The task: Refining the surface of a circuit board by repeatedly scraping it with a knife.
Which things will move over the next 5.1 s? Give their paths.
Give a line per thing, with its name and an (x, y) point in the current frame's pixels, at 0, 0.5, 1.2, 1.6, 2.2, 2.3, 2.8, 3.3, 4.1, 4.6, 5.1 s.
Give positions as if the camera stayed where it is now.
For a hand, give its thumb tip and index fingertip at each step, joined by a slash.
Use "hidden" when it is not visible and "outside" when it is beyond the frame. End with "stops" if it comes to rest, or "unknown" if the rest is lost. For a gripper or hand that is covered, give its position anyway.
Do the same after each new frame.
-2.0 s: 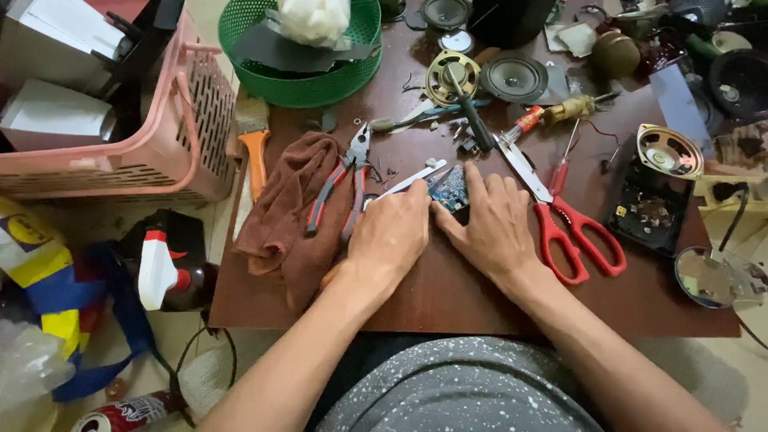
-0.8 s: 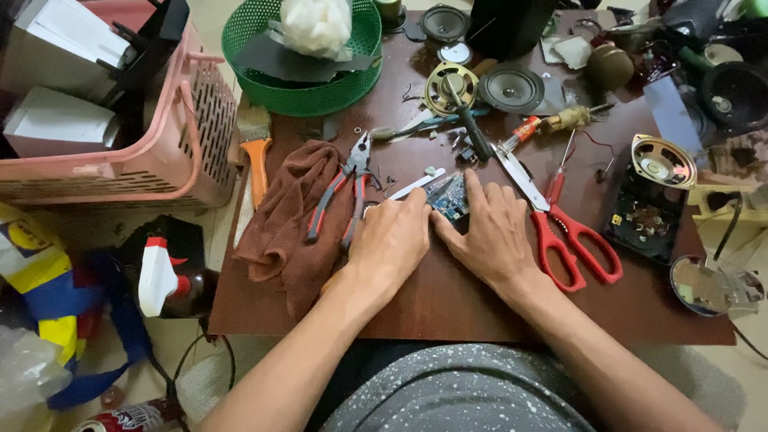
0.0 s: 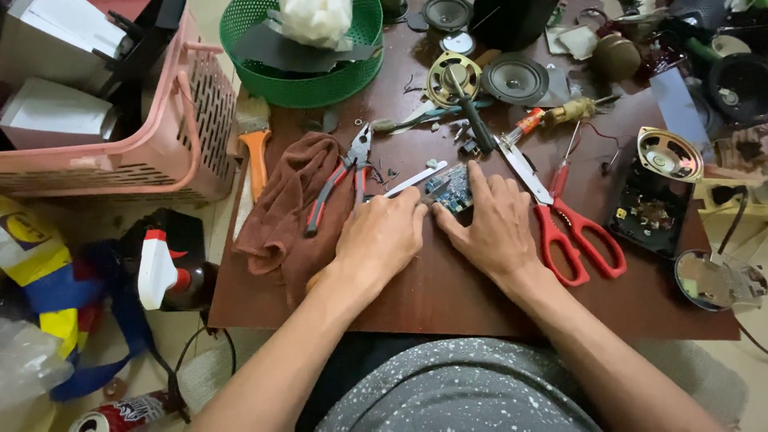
wooden-handled knife: (372, 239) (371, 239) (370, 239) (373, 240) (408, 194) (400, 190) (378, 224) (382, 258) (377, 254) (379, 257) (377, 260)
small blue circuit board: (450, 190) (450, 190) (450, 191) (450, 190) (452, 190) (450, 190) (449, 188) (445, 195) (437, 201) stops
left hand: (421, 207)/(413, 216) (419, 210)/(414, 219) (421, 212)/(418, 219) (422, 212)/(415, 221) (411, 193)/(425, 188) (404, 193)/(410, 169) (396, 201)/(401, 165) (430, 207)/(422, 190) (416, 214)/(417, 207) (417, 212)/(423, 204) (420, 212)/(425, 208)
right hand: (437, 209)/(473, 162) (435, 206)/(473, 162) (436, 206)/(472, 161) (435, 206)/(472, 162) (435, 204)/(472, 160) (432, 206)/(473, 161) (435, 207)/(471, 158) (431, 214)/(464, 169) (433, 217)/(447, 181) stops

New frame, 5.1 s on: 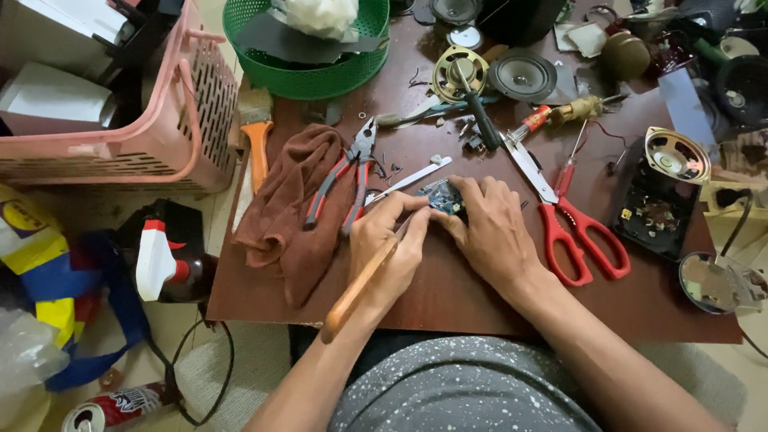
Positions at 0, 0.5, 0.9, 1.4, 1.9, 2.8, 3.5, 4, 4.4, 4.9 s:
wooden-handled knife: (379, 257) (381, 256) (382, 259) (385, 258) (383, 254) (378, 257) (382, 262) (355, 233) (354, 220) (358, 217)
left hand: (424, 209)/(429, 205) (421, 208)/(427, 206) (420, 210)/(427, 208) (418, 208)/(426, 206) (419, 207)/(425, 207) (415, 211)/(421, 207) (418, 211)/(425, 206) (422, 206)/(414, 189) (432, 212)/(434, 203) (432, 212)/(437, 202)
right hand: (434, 211)/(453, 179) (434, 215)/(452, 180) (435, 216)/(451, 179) (433, 216)/(452, 181) (434, 217)/(451, 182) (435, 217)/(450, 181) (434, 220)/(448, 178) (434, 207)/(469, 169) (441, 212)/(466, 166) (436, 214)/(476, 158)

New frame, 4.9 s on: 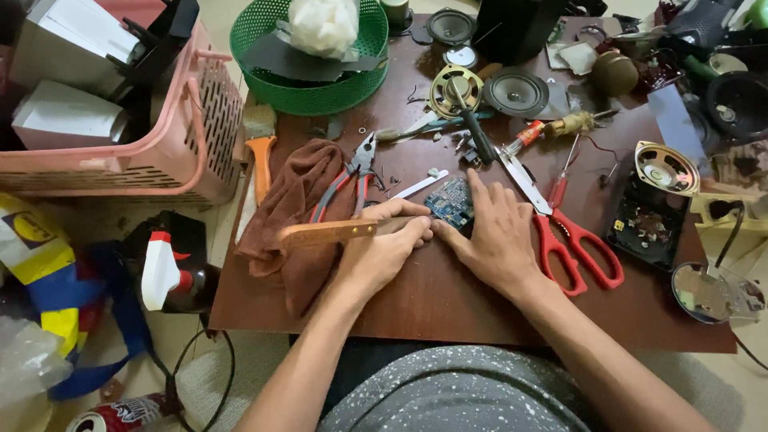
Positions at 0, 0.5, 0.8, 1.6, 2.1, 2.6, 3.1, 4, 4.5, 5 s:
wooden-handled knife: (358, 228) (362, 226) (367, 226) (365, 226) (371, 230) (371, 230) (376, 233) (375, 238) (372, 226) (365, 215)

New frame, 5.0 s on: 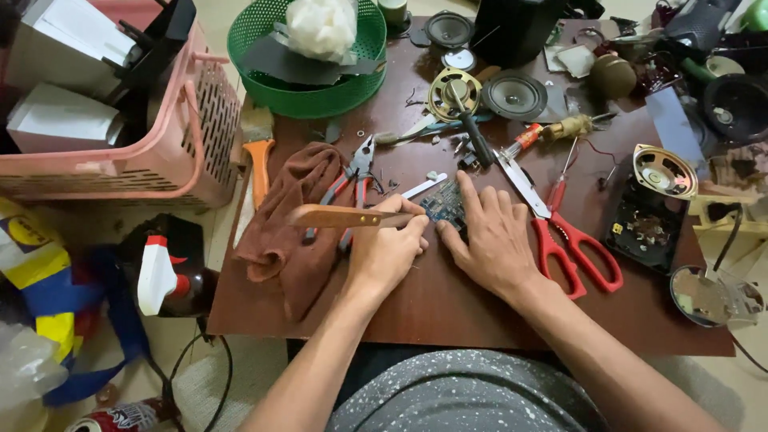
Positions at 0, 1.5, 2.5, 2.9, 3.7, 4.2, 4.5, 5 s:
wooden-handled knife: (364, 218) (356, 205) (376, 242) (387, 264) (384, 254) stops
left hand: (422, 220)/(426, 217) (424, 222)/(430, 216) (428, 228)/(432, 227) (433, 232)/(437, 230) (427, 225)/(429, 223) (427, 225)/(429, 224) (431, 229)/(437, 227) (432, 228)/(436, 227)

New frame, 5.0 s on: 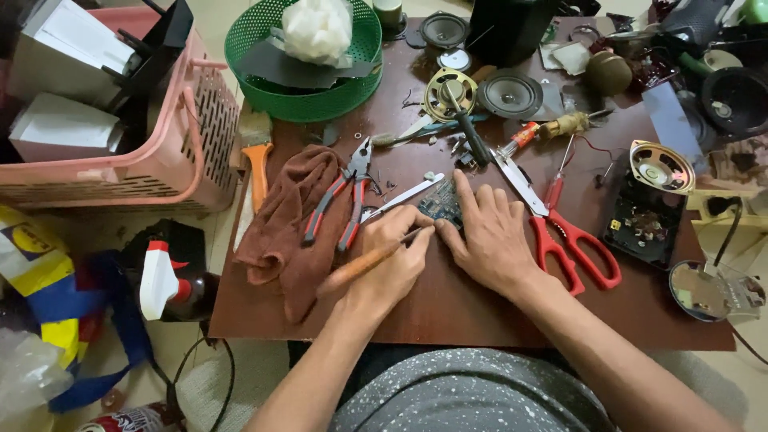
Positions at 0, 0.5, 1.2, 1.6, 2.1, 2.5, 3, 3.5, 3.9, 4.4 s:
wooden-handled knife: (382, 253) (396, 272) (385, 258) (388, 254) (387, 259) (371, 244) (339, 245) (358, 202) (343, 203) (332, 211)
left hand: (429, 228)/(433, 227) (431, 230)/(437, 229) (425, 225)/(431, 223) (425, 223)/(430, 221) (426, 224)/(431, 224) (423, 212)/(422, 211) (429, 208)/(429, 216) (447, 222)/(436, 212) (414, 215)/(422, 200) (393, 200)/(403, 197)
right hand: (439, 221)/(457, 170) (439, 224)/(458, 170) (439, 220)/(458, 171) (439, 221)/(459, 171) (440, 220)/(459, 170) (436, 218)/(467, 170) (446, 213)/(439, 218) (458, 199)/(457, 220) (451, 197)/(455, 220) (436, 241)/(431, 179)

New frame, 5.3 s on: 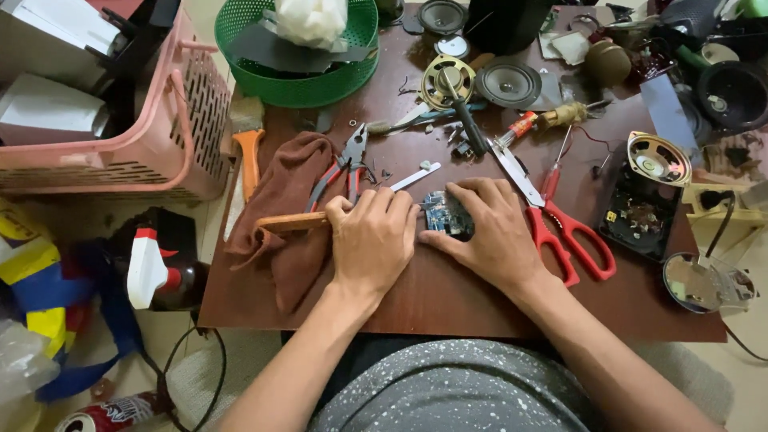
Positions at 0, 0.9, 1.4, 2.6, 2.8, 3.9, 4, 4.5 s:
wooden-handled knife: (330, 218) (330, 219) (332, 224) (338, 220) (340, 222) (344, 222) (342, 221) (314, 235)
left hand: (414, 205)/(406, 212) (420, 205)/(408, 210) (423, 208)/(410, 213) (426, 201)/(413, 206) (411, 212)/(414, 207) (426, 215)/(417, 208) (417, 210)/(416, 209) (384, 204)/(383, 198)
right hand: (423, 236)/(450, 187) (422, 237)/(447, 188) (424, 237)/(448, 186) (423, 240)/(447, 188) (424, 240)/(449, 183) (429, 235)/(457, 166) stops

